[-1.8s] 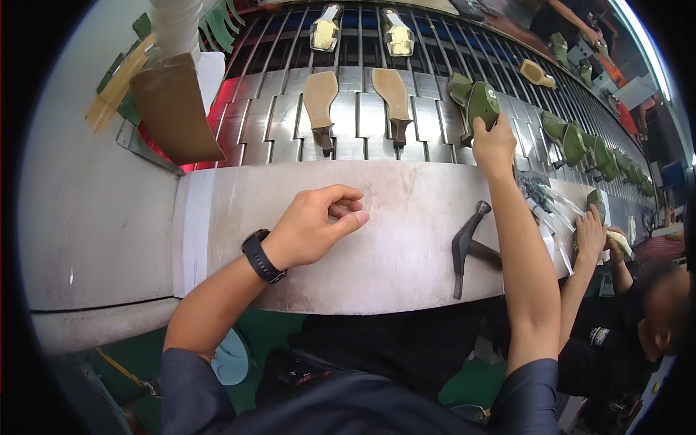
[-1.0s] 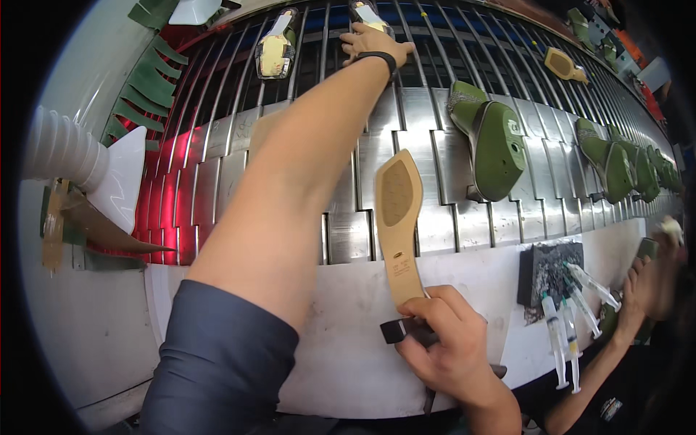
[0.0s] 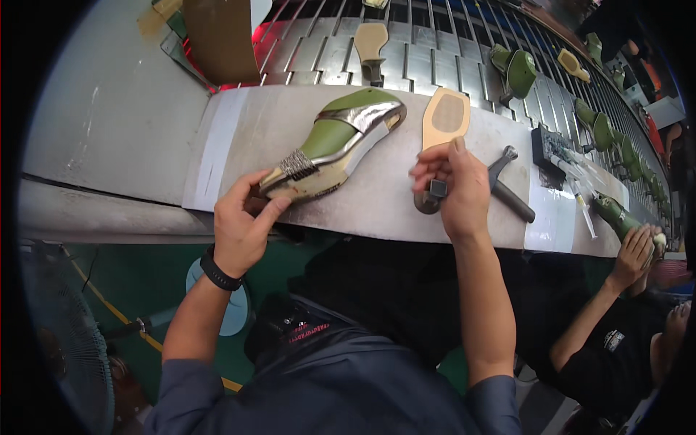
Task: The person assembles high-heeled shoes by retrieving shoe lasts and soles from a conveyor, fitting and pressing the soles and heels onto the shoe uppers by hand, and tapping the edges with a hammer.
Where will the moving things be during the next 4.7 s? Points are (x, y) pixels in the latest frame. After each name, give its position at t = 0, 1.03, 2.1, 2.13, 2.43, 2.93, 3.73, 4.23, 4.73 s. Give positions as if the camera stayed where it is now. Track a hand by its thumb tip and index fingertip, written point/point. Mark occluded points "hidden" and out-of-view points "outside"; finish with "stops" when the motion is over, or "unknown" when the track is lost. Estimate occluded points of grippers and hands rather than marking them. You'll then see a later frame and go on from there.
tan sole with silver heel: (444, 130) (453, 272) (432, 216) (433, 216) (442, 238) (484, 197) (407, 274) (340, 245) (335, 222)
green last with silver rhinestone upper: (337, 141) (388, 149) (406, 129) (407, 130) (479, 140) (425, 198) (408, 201) (374, 200) (393, 185)
left hand: (285, 198)/(272, 166) (397, 72)/(407, 19) (456, 239)/(492, 116) (455, 237)/(491, 117) (423, 103)/(499, 117) (485, 59)/(527, 82) (399, 221)/(395, 185) (325, 163)/(340, 130) (328, 185)/(317, 141)
right hand: (445, 141)/(429, 155) (440, 284)/(425, 275) (433, 251)/(406, 232) (433, 251)/(406, 233) (438, 246)/(413, 242) (511, 193)/(469, 179) (417, 283)/(409, 294) (359, 264)/(379, 275) (362, 230)/(387, 236)

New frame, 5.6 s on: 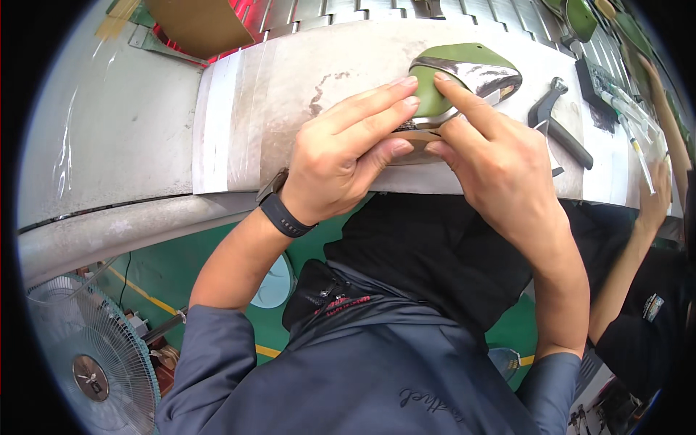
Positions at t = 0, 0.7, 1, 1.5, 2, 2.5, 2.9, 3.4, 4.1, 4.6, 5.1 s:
tan sole with silver heel: (419, 147) (416, 148) (425, 170) (389, 164) (393, 162) (445, 126) (448, 129) (459, 105) (410, 145) (401, 167) (470, 116)
green last with silver rhinestone upper: (446, 92) (427, 96) (390, 138) (360, 134) (362, 138) (403, 114) (407, 120) (418, 95) (408, 111) (406, 114) (446, 95)
left hand: (401, 134)/(417, 97) (510, 78)/(500, 39) (452, 78)/(465, 42) (362, 12)/(430, 62) (379, 22)/(431, 64) (432, 6)/(443, 14) (442, 7)/(448, 18) outside/(391, 2) (409, 174)/(404, 106) (414, 176)/(407, 113) (450, 148)/(455, 58)
right hand: (439, 142)/(458, 132) (554, 153)/(540, 128) (483, 152)/(510, 82) (422, 118)/(410, 77) (427, 111)/(412, 69) (432, 47)/(438, 56) (416, 56)/(425, 57) (401, 33)/(420, 24) (423, 147)/(423, 89) (429, 144)/(429, 94) (573, 150)/(566, 107)

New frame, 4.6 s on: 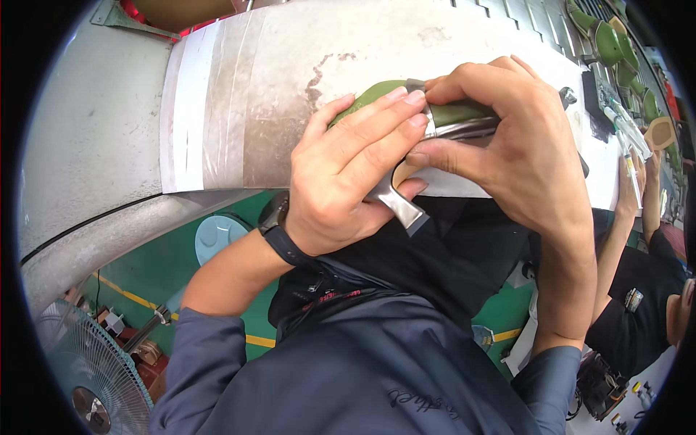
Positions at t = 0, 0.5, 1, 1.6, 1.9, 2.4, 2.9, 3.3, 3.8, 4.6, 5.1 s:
tan sole with silver heel: (409, 172) (489, 122) (502, 113) (516, 72) (512, 89) (512, 92) (478, 122) (489, 132) (504, 110) (602, 184) (484, 182)
green last with silver rhinestone upper: (419, 112) (467, 96) (483, 96) (493, 102) (497, 99) (474, 93) (458, 99) (481, 105) (485, 94) (542, 108) (450, 144)
black cobbler's hammer: (570, 114) (557, 134) (593, 155) (604, 100) (605, 60) (568, 161) (530, 212) (523, 212) (583, 183) hidden (533, 254)
left hand: (419, 179)/(424, 114) (462, 153)/(484, 57) (479, 134)/(524, 50) (461, 141)/(518, 52) (463, 140)/(518, 49) (464, 116)/(499, 44) (463, 66)/(472, 53) (475, 81)/(471, 64) (497, 118)/(489, 46) (580, 171)/(654, 128) (469, 232)/(476, 202)
right hand: (441, 148)/(447, 92) (571, 157)/(571, 116) (565, 128)/(549, 111) (571, 104)/(555, 88) (573, 48)/(555, 41) (517, 157)/(542, 129) (469, 194)/(493, 161) (465, 202)/(486, 169) (557, 158)/(549, 145) unknown

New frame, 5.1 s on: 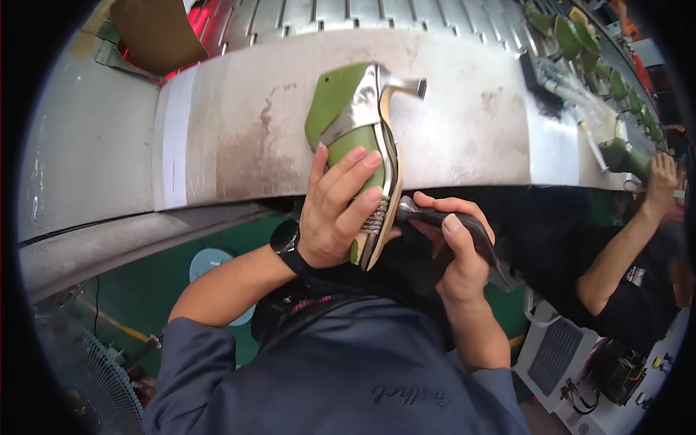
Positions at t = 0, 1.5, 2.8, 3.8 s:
tan sole with silver heel: (393, 169) (398, 164) (406, 154) (420, 53)
green last with silver rhinestone upper: (353, 141) (356, 150) (364, 147) (446, 35)
black cobbler's hammer: (457, 226) (470, 176) (517, 157) hidden
left hand: (397, 221)/(376, 183) (385, 219)/(385, 211) (395, 214)/(397, 203) (305, 142)/(305, 119)
right hand: (451, 216)/(439, 197) (449, 184)/(442, 165) (512, 170)/(504, 137) (499, 54)/(470, 44)

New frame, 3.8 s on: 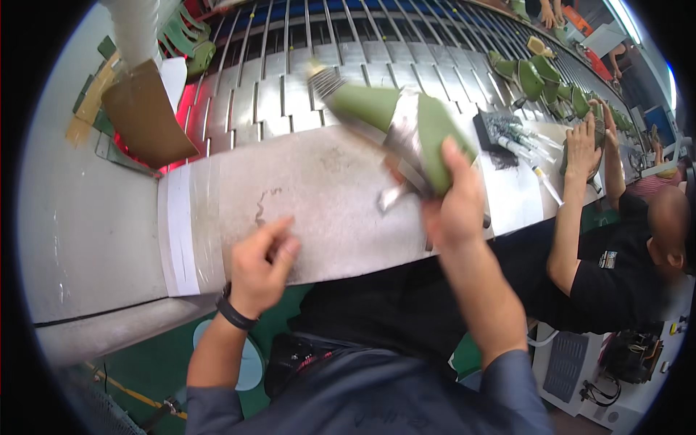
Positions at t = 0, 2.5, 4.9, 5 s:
green last with silver rhinestone upper: (397, 125) hidden (480, 71) (480, 71)
black cobbler's hammer: hidden (454, 180) (445, 193) (445, 193)
left hand: (289, 238)/(286, 218) (183, 67)/(179, 71) (331, 233)/(332, 178) (351, 229)/(347, 179)
right hand: (444, 136)/(420, 125) (458, 229)/(451, 208) (370, 320)/(369, 263) (367, 321)/(372, 263)

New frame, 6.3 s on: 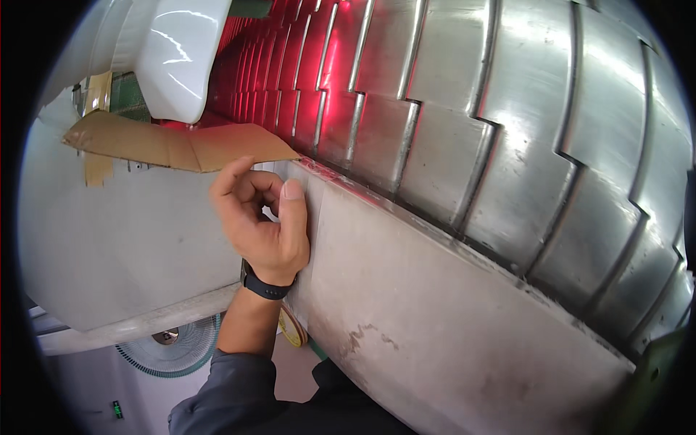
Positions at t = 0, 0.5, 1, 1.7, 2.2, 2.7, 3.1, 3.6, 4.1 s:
green lasted shoe with loose heelless tan sole: hidden hidden (645, 369) (650, 310) (646, 323) (644, 320) (648, 334) hidden hidden
left hand: (280, 181)/(240, 151) (287, 182)/(238, 156) (278, 184)/(235, 152) (297, 153)/(267, 126) (310, 145)/(298, 130) (310, 138)/(303, 126) (309, 136)/(301, 125) (310, 144)/(298, 135) (301, 142)/(295, 134)

